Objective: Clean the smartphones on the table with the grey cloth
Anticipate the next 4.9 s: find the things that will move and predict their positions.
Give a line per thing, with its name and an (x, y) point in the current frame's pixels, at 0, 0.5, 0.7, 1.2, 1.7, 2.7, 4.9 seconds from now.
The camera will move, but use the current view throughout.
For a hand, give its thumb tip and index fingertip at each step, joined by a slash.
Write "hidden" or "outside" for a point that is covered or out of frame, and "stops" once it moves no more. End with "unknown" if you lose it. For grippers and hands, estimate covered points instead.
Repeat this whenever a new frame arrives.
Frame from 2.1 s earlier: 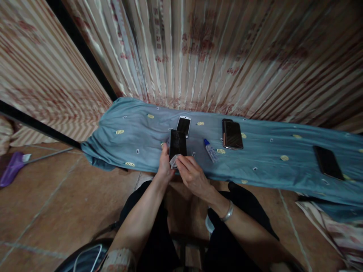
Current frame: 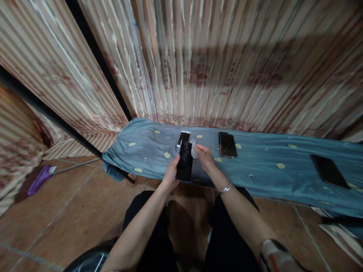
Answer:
smartphone with cracked screen and blue-purple back: (185, 160) (180, 148) (174, 146) (173, 149) (185, 149) (195, 149) (192, 167)
small grey cloth: (194, 151) (190, 162) (182, 165) (183, 159) (186, 159) (191, 161) (190, 147)
left hand: (182, 153)/(187, 156) (173, 142)/(179, 141) (166, 142)/(175, 140) (162, 145)/(177, 143) (176, 146)/(189, 147) (185, 142)/(196, 146) (189, 155)/(190, 152)
right hand: (192, 145)/(190, 147) (186, 155)/(185, 162) (182, 158)/(183, 170) (185, 162)/(180, 153) (190, 164)/(184, 154) (195, 164)/(187, 156) (193, 154)/(190, 142)

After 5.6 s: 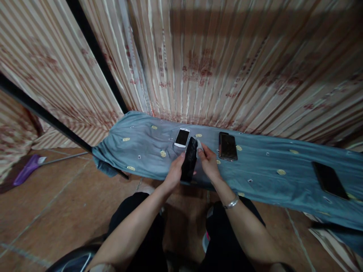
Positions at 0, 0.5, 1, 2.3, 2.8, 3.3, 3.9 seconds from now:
smartphone with cracked screen and blue-purple back: (189, 159) (185, 154) (179, 149) (180, 151) (189, 160) (187, 159) (184, 158)
small grey cloth: (199, 148) (193, 157) (186, 168) (176, 164) (185, 152) (192, 147) (190, 151)
left hand: (187, 151)/(191, 157) (180, 148)/(184, 150) (171, 143)/(178, 146) (170, 145)/(181, 149) (182, 150)/(189, 150) unknown
right hand: (198, 148)/(195, 143) (191, 154)/(187, 155) (184, 165)/(180, 166) (180, 170)/(171, 162) (188, 160)/(181, 148) (194, 152)/(189, 142) (192, 158)/(187, 148)

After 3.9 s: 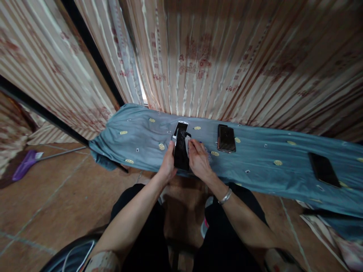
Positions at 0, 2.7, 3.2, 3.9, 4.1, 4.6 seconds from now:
smartphone with cracked screen and blue-purple back: (182, 150) hidden (188, 153) (173, 143) stops
small grey cloth: (188, 143) (196, 142) (197, 141) (181, 161) (180, 166) (179, 157)
right hand: (190, 151)/(185, 141) (197, 141)/(191, 134) (198, 140)/(193, 139) (180, 159)/(179, 165) (181, 163)/(177, 163) (184, 161)/(175, 153)

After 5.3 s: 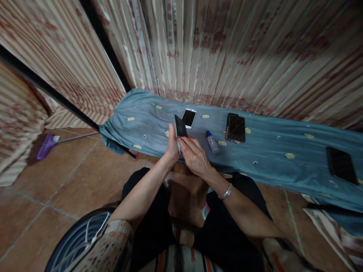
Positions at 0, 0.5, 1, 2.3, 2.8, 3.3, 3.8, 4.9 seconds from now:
smartphone with cracked screen and blue-purple back: (181, 131) (188, 138) (193, 144) (175, 127) (190, 132) (191, 136) (201, 146) (195, 144)
small grey cloth: (179, 144) (186, 136) (194, 127) (189, 144) (196, 144) (203, 144) (210, 131) (200, 128)
left hand: (169, 122)/(183, 128) (183, 130)/(191, 128) (189, 133)/(195, 126) (164, 120)/(178, 120) (190, 126)/(190, 126) (203, 144)/(192, 127) (212, 156)/(205, 137) (196, 132)/(204, 140)
right hand: (182, 149)/(174, 139) (189, 138)/(181, 130) (197, 128)/(192, 120) (193, 145)/(184, 140) unknown

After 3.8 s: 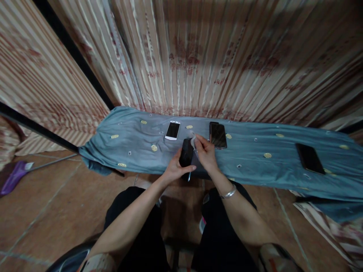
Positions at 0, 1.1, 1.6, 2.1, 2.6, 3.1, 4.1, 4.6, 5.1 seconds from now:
smartphone with cracked screen and blue-purple back: (187, 157) (180, 156) (179, 157) (180, 156) (181, 156) (182, 158) (178, 154) (176, 157) (178, 160)
small grey cloth: (193, 142) (184, 140) (180, 139) (182, 139) (182, 138) (184, 141) (184, 146) (181, 156) hidden
left hand: (197, 167)/(190, 148) (179, 145)/(190, 151) (178, 144)/(187, 147) (182, 147)/(186, 150) (185, 150)/(184, 149) (184, 149)/(187, 152) (178, 146)/(179, 145) (175, 144)/(179, 148) (178, 145)/(181, 150)
right hand: (194, 138)/(189, 136) (184, 147)/(180, 134) (182, 150)/(177, 136) (185, 151)/(179, 135) (187, 150)/(180, 135) (186, 147)/(182, 132) (182, 148)/(178, 144) (177, 154)/(174, 153) (177, 158)/(176, 158)

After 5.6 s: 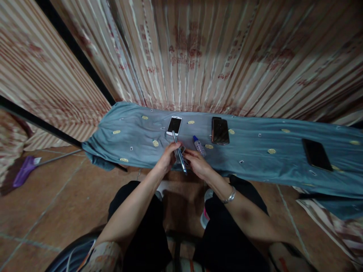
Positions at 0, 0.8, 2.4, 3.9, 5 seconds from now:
smartphone with cracked screen and blue-purple back: (180, 153) (165, 142) (174, 150) (176, 151) (177, 144)
small grey cloth: hidden (179, 162) (173, 147) (177, 151) (180, 156)
left hand: (181, 143)/(181, 144) (164, 131)/(162, 136) (171, 138)/(179, 138) (174, 137)/(177, 144) (173, 131)/(179, 133)
right hand: (178, 153)/(176, 154) (180, 161)/(172, 156) (176, 154)/(169, 140) (180, 155)/(172, 145) (183, 154)/(174, 146)

